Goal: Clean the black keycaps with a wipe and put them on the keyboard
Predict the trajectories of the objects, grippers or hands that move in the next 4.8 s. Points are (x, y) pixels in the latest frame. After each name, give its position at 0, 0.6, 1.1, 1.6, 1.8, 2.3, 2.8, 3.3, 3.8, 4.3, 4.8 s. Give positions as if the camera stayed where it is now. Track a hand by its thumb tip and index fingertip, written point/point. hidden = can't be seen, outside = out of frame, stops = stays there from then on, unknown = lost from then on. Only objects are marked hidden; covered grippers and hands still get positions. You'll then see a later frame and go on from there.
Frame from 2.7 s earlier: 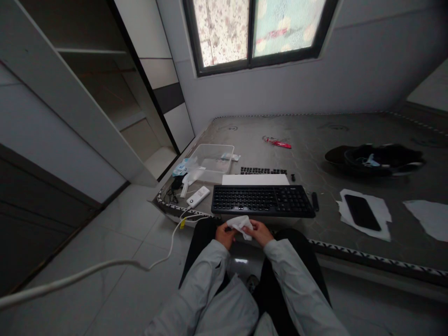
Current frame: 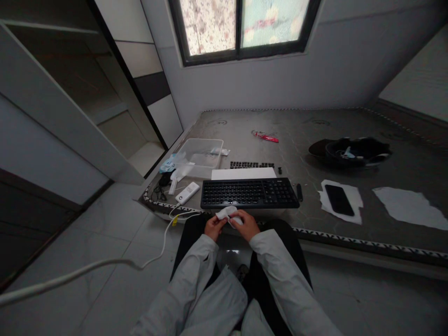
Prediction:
black keycap: hidden (234, 211) (236, 208) (236, 208) (236, 208) (236, 208) (236, 208) (235, 208) (235, 209) (236, 208) (248, 204)
right hand: (231, 220)/(230, 217) (235, 211)/(233, 214) (238, 212)/(239, 209) (237, 211)/(237, 207) (236, 212)/(237, 206) (236, 213)/(236, 206) (236, 213)/(236, 206) (235, 213)/(235, 206) (235, 213)/(235, 207) (238, 210)/(238, 208) (248, 205)/(249, 203)

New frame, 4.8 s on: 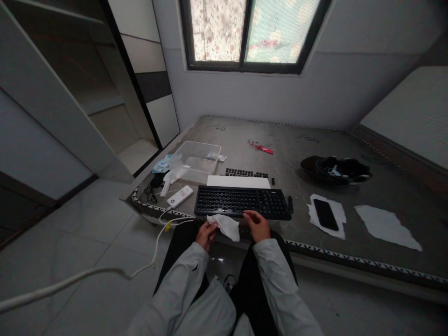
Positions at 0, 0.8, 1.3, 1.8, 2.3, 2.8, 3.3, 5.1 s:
right hand: (244, 215)/(245, 213) (258, 191)/(259, 191) (258, 191)/(260, 191) (259, 192)/(257, 192) (261, 191)/(259, 190) (260, 192)/(259, 190) (261, 199)/(257, 193) (272, 177)/(276, 179)

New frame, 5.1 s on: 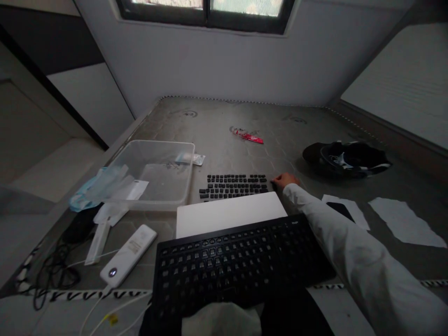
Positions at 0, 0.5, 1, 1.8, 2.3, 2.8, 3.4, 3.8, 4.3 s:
black keycap: (272, 181) (280, 179) outside outside outside hidden hidden hidden hidden
right hand: (272, 180)/(276, 182) (283, 178)/(283, 179) outside outside outside outside outside outside outside

